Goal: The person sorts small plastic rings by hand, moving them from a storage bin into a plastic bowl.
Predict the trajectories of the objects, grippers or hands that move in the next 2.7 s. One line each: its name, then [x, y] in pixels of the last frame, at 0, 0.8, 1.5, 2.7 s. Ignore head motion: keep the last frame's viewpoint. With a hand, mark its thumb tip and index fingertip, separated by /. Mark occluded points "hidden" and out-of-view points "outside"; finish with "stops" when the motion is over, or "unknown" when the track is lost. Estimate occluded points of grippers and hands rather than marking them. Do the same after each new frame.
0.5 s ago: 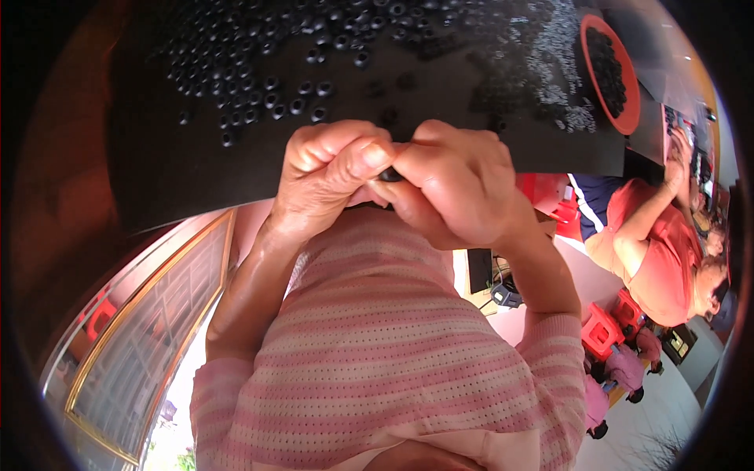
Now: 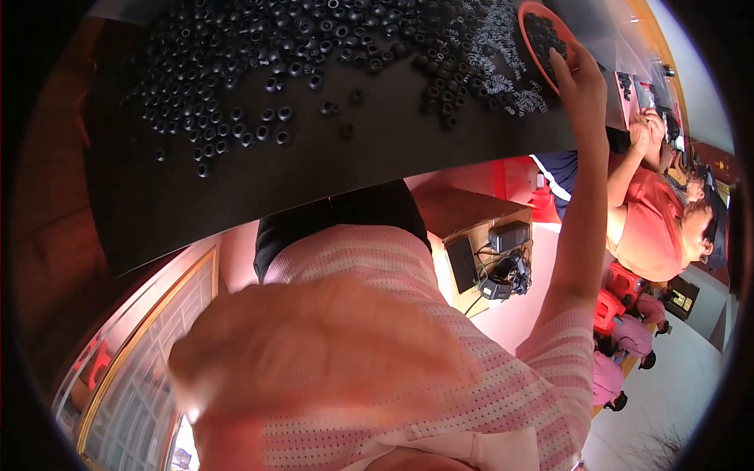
left hand: [404, 182]/[446, 213] outside [373, 414]/[384, 392] [467, 409]/[467, 376]
right hand: [561, 49]/[570, 43] [516, 80]/[518, 71] [468, 100]/[468, 89] [452, 121]/[442, 110]

